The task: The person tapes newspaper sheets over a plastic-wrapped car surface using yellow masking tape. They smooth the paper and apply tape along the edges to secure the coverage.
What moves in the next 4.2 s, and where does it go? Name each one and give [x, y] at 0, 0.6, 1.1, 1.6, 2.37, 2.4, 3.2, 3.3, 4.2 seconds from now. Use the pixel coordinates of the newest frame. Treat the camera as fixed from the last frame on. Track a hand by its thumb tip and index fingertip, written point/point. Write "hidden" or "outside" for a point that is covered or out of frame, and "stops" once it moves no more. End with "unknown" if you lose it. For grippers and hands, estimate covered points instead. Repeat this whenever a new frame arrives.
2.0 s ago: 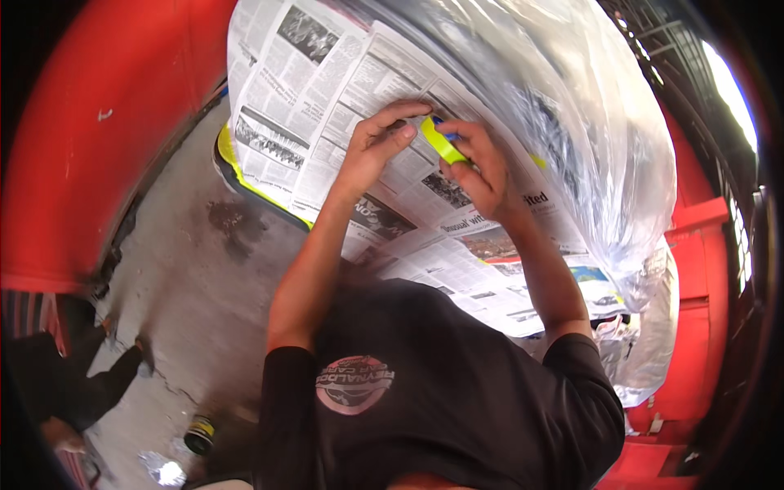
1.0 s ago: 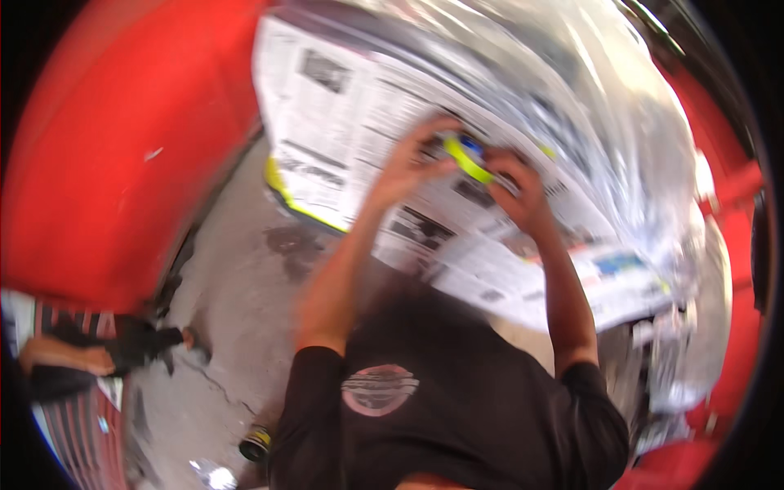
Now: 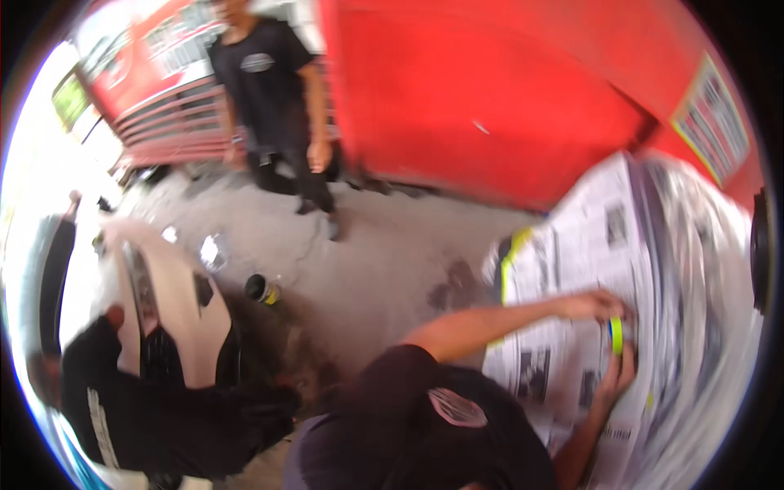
yellow masking tape roll: [615, 334] [590, 317] [594, 326] [593, 326] [590, 314] [592, 313] [590, 320] [600, 319] [597, 334]
left hand: [622, 310]/[625, 321] [580, 297]/[589, 304] [587, 348]/[591, 339] [589, 341]/[589, 332] [587, 337]/[586, 329] [587, 337]/[587, 329] [582, 316]/[587, 302] [583, 326]/[589, 307] [582, 342]/[590, 333]
right hand: [615, 353]/[614, 342] [596, 339]/[604, 322] [608, 339]/[611, 325] [604, 333]/[606, 321] [604, 328]/[608, 323] [605, 329]/[608, 323] [595, 340]/[598, 328] [599, 338]/[600, 327] [600, 350]/[597, 342]

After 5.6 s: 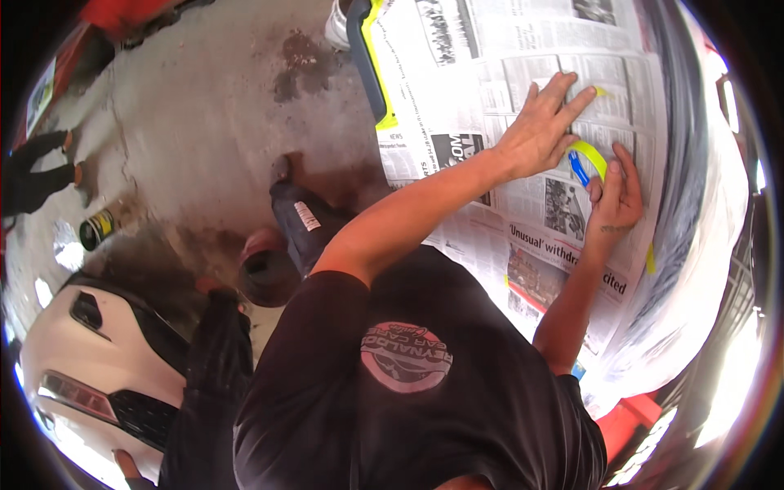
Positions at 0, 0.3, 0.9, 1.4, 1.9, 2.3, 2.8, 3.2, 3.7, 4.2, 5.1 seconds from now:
yellow masking tape roll: [587, 164] [590, 165] [595, 170] [594, 173] [594, 176] [594, 178] [595, 179] [593, 185] [586, 150] [573, 130] [568, 142]
short yellow tape strip: [598, 92] [445, 71] [384, 98] [392, 92] [393, 91] [393, 91] [392, 93] [395, 90] hidden hidden hidden
left hand: [570, 137]/[589, 90] [461, 112]/[434, 78] [383, 100]/[380, 100] [392, 92]/[387, 96] [387, 93]/[385, 94] [388, 92]/[387, 95] [383, 90]/[378, 96] [392, 92]/[381, 102] [582, 160]/[598, 137] [553, 151]/[559, 133] [545, 169]/[569, 166]
right hand: [613, 164]/[611, 146] [617, 162]/[613, 146] [620, 161]/[621, 148] [622, 167]/[623, 153] [620, 170]/[623, 160] [621, 173]/[624, 162] [627, 175]/[627, 163] [617, 184]/[620, 172] [599, 154]/[598, 150] [590, 153]/[603, 149] [586, 166]/[594, 163]

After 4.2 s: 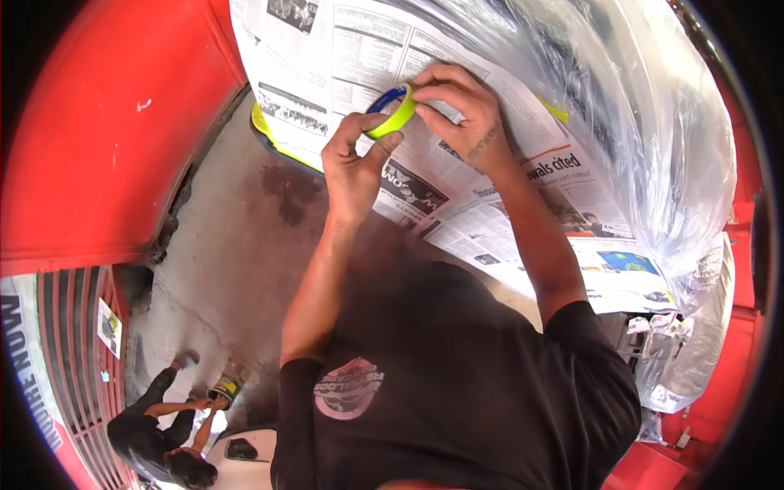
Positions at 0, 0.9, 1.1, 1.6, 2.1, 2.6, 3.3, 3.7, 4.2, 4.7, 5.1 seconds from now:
yellow masking tape roll: [390, 111] [405, 118] [405, 130] [414, 105] [406, 112] [414, 110] [437, 104] [437, 104] [437, 107] stops
short yellow tape strip: hidden hidden hidden hidden hidden [371, 66] [359, 12] [358, 15] [354, 17] [349, 7] [359, 0]
left hand: [400, 138]/[390, 123] [415, 153]/[418, 135] [405, 155]/[400, 138] [402, 121]/[383, 98] [401, 133]/[394, 118] [349, 68]/[362, 61] [370, 12]/[363, 8] [372, 16]/[362, 10] [371, 15]/[361, 12] [363, 5]/[358, 5] outside
right hand: [422, 107]/[420, 94] [443, 112]/[441, 103] [450, 105]/[441, 99] [441, 116]/[422, 103] [434, 124]/[416, 119] [444, 114]/[429, 112] [455, 93]/[435, 71] [451, 92]/[435, 69] [453, 95]/[436, 71] [452, 98]/[435, 75] [450, 102]/[433, 80]

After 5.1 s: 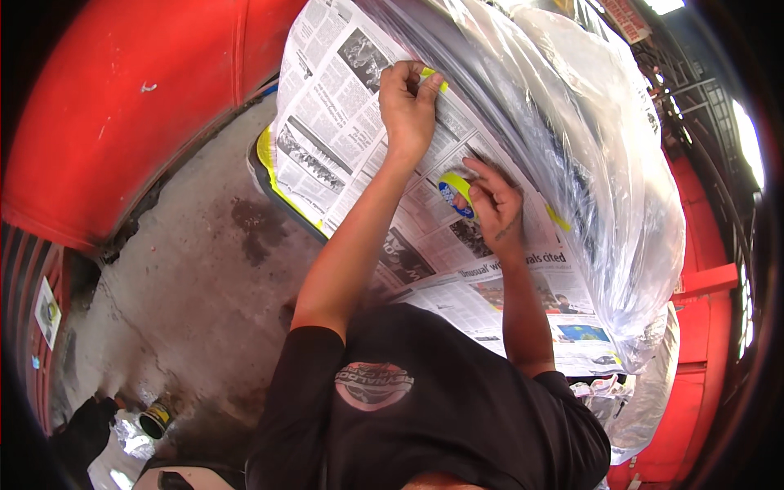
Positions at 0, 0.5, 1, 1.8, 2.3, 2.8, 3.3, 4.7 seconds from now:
yellow masking tape roll: [458, 194] [457, 193] [458, 189] [420, 190] [419, 196] [428, 210] [441, 200] [466, 198]
left hand: [434, 78]/[422, 71] [424, 67]/[411, 73] [450, 130]/[443, 109] [436, 214]/[438, 199] [434, 214]/[436, 200] [416, 219]/[416, 197] [435, 212]/[437, 207] [356, 170]/[355, 174]
right hand: [475, 192]/[465, 168] [473, 190]/[463, 166] [474, 187]/[462, 165] [450, 193]/[454, 186] [451, 196]/[453, 191] [459, 207]/[448, 192] [460, 205]/[451, 202] [485, 195]/[469, 177]

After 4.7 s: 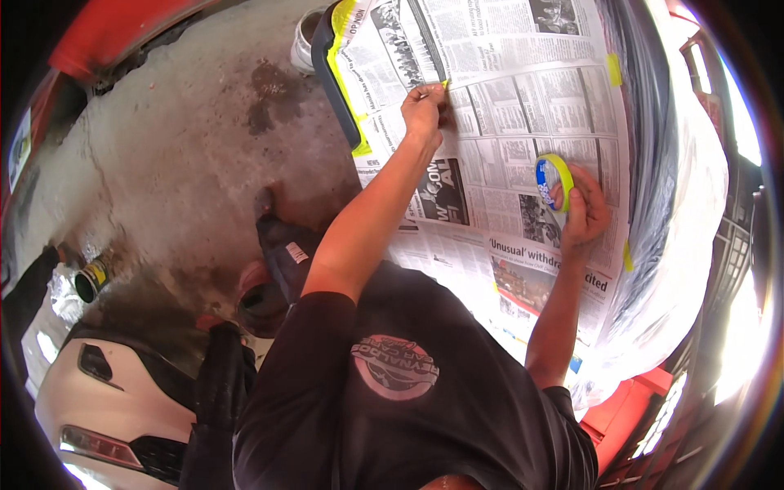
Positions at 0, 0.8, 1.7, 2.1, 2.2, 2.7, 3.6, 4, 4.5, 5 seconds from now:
yellow masking tape roll: [555, 183] [552, 185] [513, 181] [480, 168] [471, 170] [453, 182] [533, 276] [514, 256] [524, 240] [532, 257]
short yellow tape strip: hidden hidden hidden hidden hidden hidden hidden [606, 291] [620, 296] [620, 285]
left hand: [440, 86]/[436, 88] [441, 79]/[431, 87] [496, 193]/[502, 180] [474, 198]/[480, 188] [465, 196]/[471, 187] [452, 207]/[458, 197] [526, 271]/[532, 269] [598, 258]/[603, 259] [606, 250]/[612, 257] [604, 236]/[613, 252]
right hand: [573, 192]/[569, 166] [570, 194]/[566, 171] [529, 196]/[539, 178] [490, 198]/[503, 193] [485, 193]/[498, 189] [469, 204]/[476, 195] [527, 290]/[526, 278] [545, 244]/[554, 234] [547, 235]/[569, 232] [553, 239]/[602, 256]

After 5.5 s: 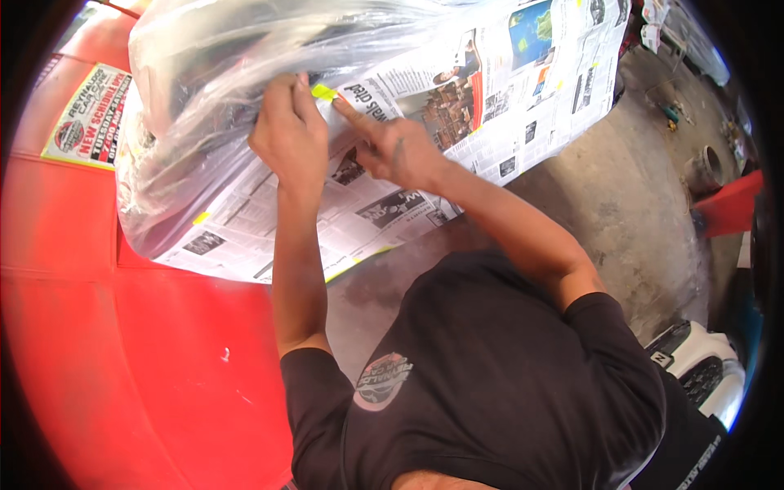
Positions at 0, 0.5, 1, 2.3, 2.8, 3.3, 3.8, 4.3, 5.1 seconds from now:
yellow masking tape roll: [391, 177] [401, 172] [396, 196] [467, 194] [441, 154] [440, 155] [447, 148] [437, 207] [446, 255]
short yellow tape strip: [325, 92] [324, 108] stops
short yellow tape strip: hidden hidden hidden [468, 212] [394, 169] [401, 163] [401, 160] [404, 171] [412, 198]
left hand: [304, 78]/[297, 79] [407, 200]/[399, 177] [419, 218]/[415, 200] [466, 221]/[465, 223] [399, 180]/[399, 175] [399, 163]/[402, 164] [401, 163]/[408, 165] [443, 211]/[429, 209] [470, 242]/[454, 244]
right hand: [367, 148]/[338, 98] [428, 168]/[417, 151] [428, 196]/[425, 187] [467, 176]/[467, 184] [415, 155]/[390, 157] [417, 157]/[390, 158] [423, 158]/[403, 156] [431, 194]/[427, 207] [438, 231]/[433, 234]

